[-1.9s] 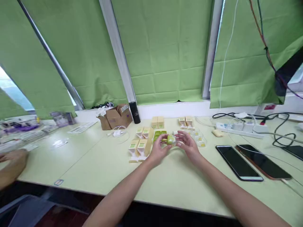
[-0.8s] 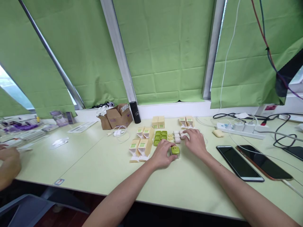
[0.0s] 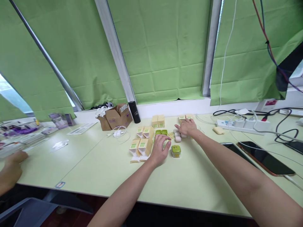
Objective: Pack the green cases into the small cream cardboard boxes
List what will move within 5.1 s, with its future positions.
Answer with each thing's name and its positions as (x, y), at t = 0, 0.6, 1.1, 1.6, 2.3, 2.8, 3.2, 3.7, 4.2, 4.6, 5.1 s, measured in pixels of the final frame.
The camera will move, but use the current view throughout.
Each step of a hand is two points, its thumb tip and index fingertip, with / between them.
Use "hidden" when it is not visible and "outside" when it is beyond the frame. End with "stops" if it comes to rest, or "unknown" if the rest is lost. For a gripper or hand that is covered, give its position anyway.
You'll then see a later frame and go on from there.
small cream cardboard box: (182, 119) (182, 119) (174, 116) (167, 131) (164, 129) (176, 141) (177, 143) (174, 143) (167, 129) (165, 131) (171, 135)
left hand: (170, 142)/(171, 141) (170, 141)/(172, 141) (166, 136)/(169, 136) (160, 131)/(167, 135) (167, 137)/(164, 130) (170, 144)/(172, 137) (168, 144)/(173, 143) (178, 153)/(171, 139) (167, 139)/(161, 129) (163, 135)/(156, 127) (166, 136)/(161, 129)
right hand: (175, 126)/(182, 128) (177, 124)/(179, 126) (180, 133)/(173, 127) (178, 151)/(172, 155) (187, 140)/(184, 133) (185, 143)/(183, 132) (184, 144)/(183, 133) (185, 143)/(183, 133) (185, 143)/(183, 133) (184, 144)/(182, 133) (183, 146)/(177, 135)

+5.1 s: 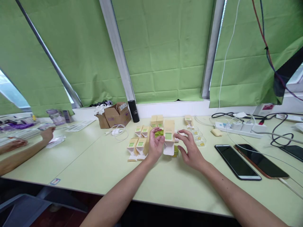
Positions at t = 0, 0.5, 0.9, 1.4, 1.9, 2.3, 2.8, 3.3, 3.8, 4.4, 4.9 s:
small cream cardboard box: (169, 134) (171, 137) (171, 136) (172, 137) (172, 137) (172, 137) (172, 137) (173, 138) (175, 136) (173, 135) (172, 135)
left hand: (164, 136)/(159, 129) (166, 138)/(163, 132) (167, 137)/(163, 132) (170, 143)/(168, 134) (170, 142)/(168, 134) (170, 142)/(169, 135) (171, 142)/(170, 136) (171, 144)/(171, 135) (173, 152)/(173, 134) (174, 148)/(171, 134) (171, 145)/(168, 134)

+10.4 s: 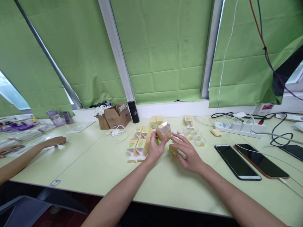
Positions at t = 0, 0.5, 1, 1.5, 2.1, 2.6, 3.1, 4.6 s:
small green case: (173, 151) (174, 150) (180, 145) (180, 145) (180, 145) (181, 145) (181, 145) (176, 139)
small cream cardboard box: (164, 131) (162, 133) (170, 145) (171, 147) (171, 147) (171, 147) (171, 147) (173, 151)
left hand: (166, 138)/(162, 132) (163, 137)/(159, 130) (168, 151)/(167, 139) (168, 145)/(166, 140) (167, 140)/(168, 137) (164, 147)/(168, 134) (165, 148)/(168, 135) (166, 149)/(171, 135)
right hand: (177, 151)/(169, 147) (176, 152)/(175, 147) (182, 148)/(182, 144) (182, 148)/(182, 145) (182, 148)/(182, 145) (183, 149)/(182, 145) (183, 150)/(181, 145) (179, 143)/(178, 134)

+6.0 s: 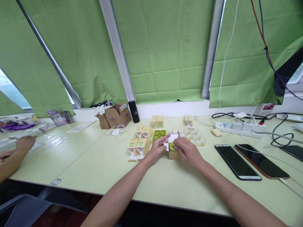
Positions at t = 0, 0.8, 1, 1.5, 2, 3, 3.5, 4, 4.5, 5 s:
left hand: (167, 149)/(171, 135) (167, 148)/(171, 135) (167, 148)/(171, 135) (168, 149)/(171, 135) (166, 148)/(171, 135) (166, 145)/(170, 135) (167, 144)/(170, 135) (170, 145)/(171, 135) (172, 144)/(171, 137) (173, 145)/(170, 137)
right hand: (176, 146)/(174, 148) (175, 145)/(173, 148) (175, 145)/(172, 148) (178, 144)/(174, 144) (184, 144)/(179, 139) (186, 146)/(181, 138) (185, 146)/(180, 138) (185, 146)/(180, 138) (184, 146)/(180, 137) (181, 145)/(179, 138)

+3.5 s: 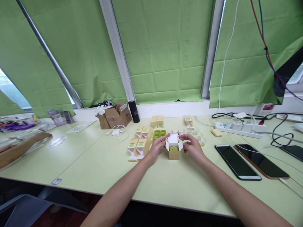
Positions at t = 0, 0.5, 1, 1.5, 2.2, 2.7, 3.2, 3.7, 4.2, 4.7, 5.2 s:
left hand: (167, 144)/(170, 135) (170, 145)/(171, 135) (172, 144)/(171, 137) (173, 145)/(170, 137) (173, 145)/(170, 136) (173, 145)/(169, 136) (173, 145)/(168, 136) (173, 145)/(169, 140) (174, 145)/(169, 143) (174, 145)/(169, 144) (170, 143)/(170, 141)
right hand: (185, 146)/(180, 138) (185, 146)/(180, 138) (184, 146)/(180, 138) (181, 145)/(179, 138) (176, 144)/(178, 139) (175, 145)/(177, 139) (175, 146)/(177, 139) (175, 146)/(177, 139) (176, 146)/(177, 139) (179, 144)/(177, 141) (179, 147)/(178, 148)

